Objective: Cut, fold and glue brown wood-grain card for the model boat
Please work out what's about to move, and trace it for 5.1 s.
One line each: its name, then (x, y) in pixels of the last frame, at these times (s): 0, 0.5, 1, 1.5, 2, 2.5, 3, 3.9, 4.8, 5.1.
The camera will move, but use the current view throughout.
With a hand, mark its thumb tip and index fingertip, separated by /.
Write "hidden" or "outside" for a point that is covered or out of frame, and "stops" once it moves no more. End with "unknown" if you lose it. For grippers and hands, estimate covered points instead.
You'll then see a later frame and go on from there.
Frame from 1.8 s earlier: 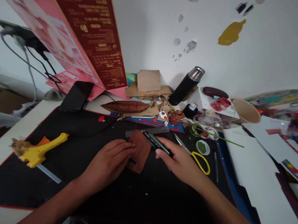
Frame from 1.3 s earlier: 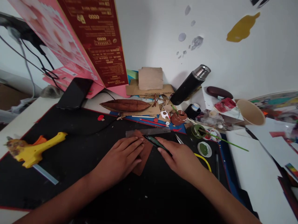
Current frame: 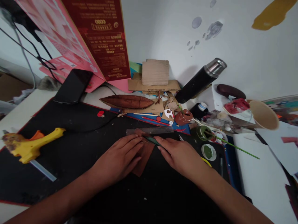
brown wood-grain card: (142, 152) (142, 153) (142, 153) (139, 151) (136, 156) (139, 159) stops
dark green utility knife: (157, 142) (158, 143) (159, 144) (162, 147) (163, 149) (161, 152) (158, 151) (157, 151) (160, 154) (157, 152)
left hand: (139, 157)/(145, 143) (139, 156)/(145, 143) (139, 158)/(146, 146) (141, 177)/(148, 162) (132, 184)/(141, 178) (142, 168)/(147, 156) (141, 165)/(145, 153) (139, 163)/(144, 154) stops
right hand: (161, 148)/(154, 138) (162, 148)/(155, 138) (164, 150)/(157, 140) (165, 152)/(158, 142) (165, 154)/(159, 144) (163, 157)/(157, 145) (160, 156)/(155, 146) (161, 156)/(156, 147) (164, 160)/(158, 150) (160, 156)/(155, 147)

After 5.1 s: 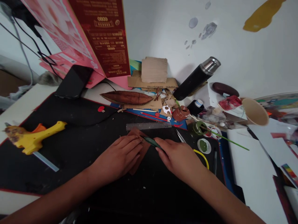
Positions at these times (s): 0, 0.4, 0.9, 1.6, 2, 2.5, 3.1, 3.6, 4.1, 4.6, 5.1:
right hand: (158, 148)/(154, 140) (158, 147)/(153, 140) (160, 148)/(156, 142) (162, 151)/(158, 145) (163, 152)/(159, 146) (164, 152)/(160, 145) (162, 151)/(157, 144) (161, 149)/(157, 143) (162, 151)/(158, 146) (162, 151)/(159, 147) (162, 153)/(160, 148)

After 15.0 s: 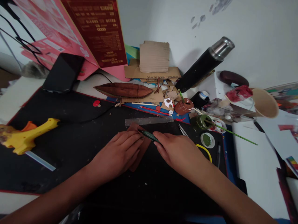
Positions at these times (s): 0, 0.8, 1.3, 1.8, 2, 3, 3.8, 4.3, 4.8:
brown wood-grain card: (137, 146) (137, 146) (138, 146) (138, 147) (138, 147) (138, 147) (138, 151) (136, 153) (137, 157)
dark green utility knife: (153, 138) (152, 137) (160, 141) (160, 143) (159, 143) (161, 145) (156, 128) (154, 126) (157, 129)
left hand: (137, 151)/(144, 143) (137, 151)/(145, 143) (138, 151)/(146, 141) (138, 150)/(146, 141) (138, 150)/(146, 141) (137, 151)/(145, 142) (137, 138)/(144, 128) (134, 136)/(140, 129) (135, 138)/(138, 133)
right hand: (158, 143)/(154, 137) (158, 143)/(153, 136) (164, 146)/(161, 139) (164, 148)/(159, 140) (163, 147)/(160, 141) (164, 150)/(160, 143) (155, 133)/(155, 123) (154, 132)/(156, 121) (158, 130)/(154, 130)

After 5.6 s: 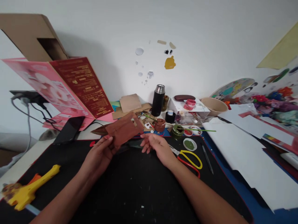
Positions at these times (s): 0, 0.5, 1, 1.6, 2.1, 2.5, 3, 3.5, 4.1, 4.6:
brown wood-grain card: (125, 129) (141, 137) (138, 138) (135, 139) (138, 137) (141, 137) (141, 138) (141, 142) (146, 134) (140, 137)
small brown card offcut: hidden hidden (131, 145) (129, 149) (129, 147) (130, 146) (130, 145) (129, 146) (119, 139) hidden
left hand: (115, 138)/(112, 136) (132, 149)/(133, 143) (133, 149)/(134, 145) (132, 157)/(133, 152) (132, 149)/(132, 146) (133, 149)/(131, 147) (136, 148)/(132, 154) (135, 148)/(130, 156) (126, 142)/(120, 149) (120, 142)/(121, 153)
right hand: (149, 135)/(141, 137) (140, 142)/(142, 151) (136, 148)/(140, 154) (136, 147)/(141, 152) (137, 147)/(140, 151) (137, 146)/(142, 155) (137, 149)/(135, 150) (136, 153)/(132, 152) (138, 145)/(143, 155) (137, 146)/(144, 160)

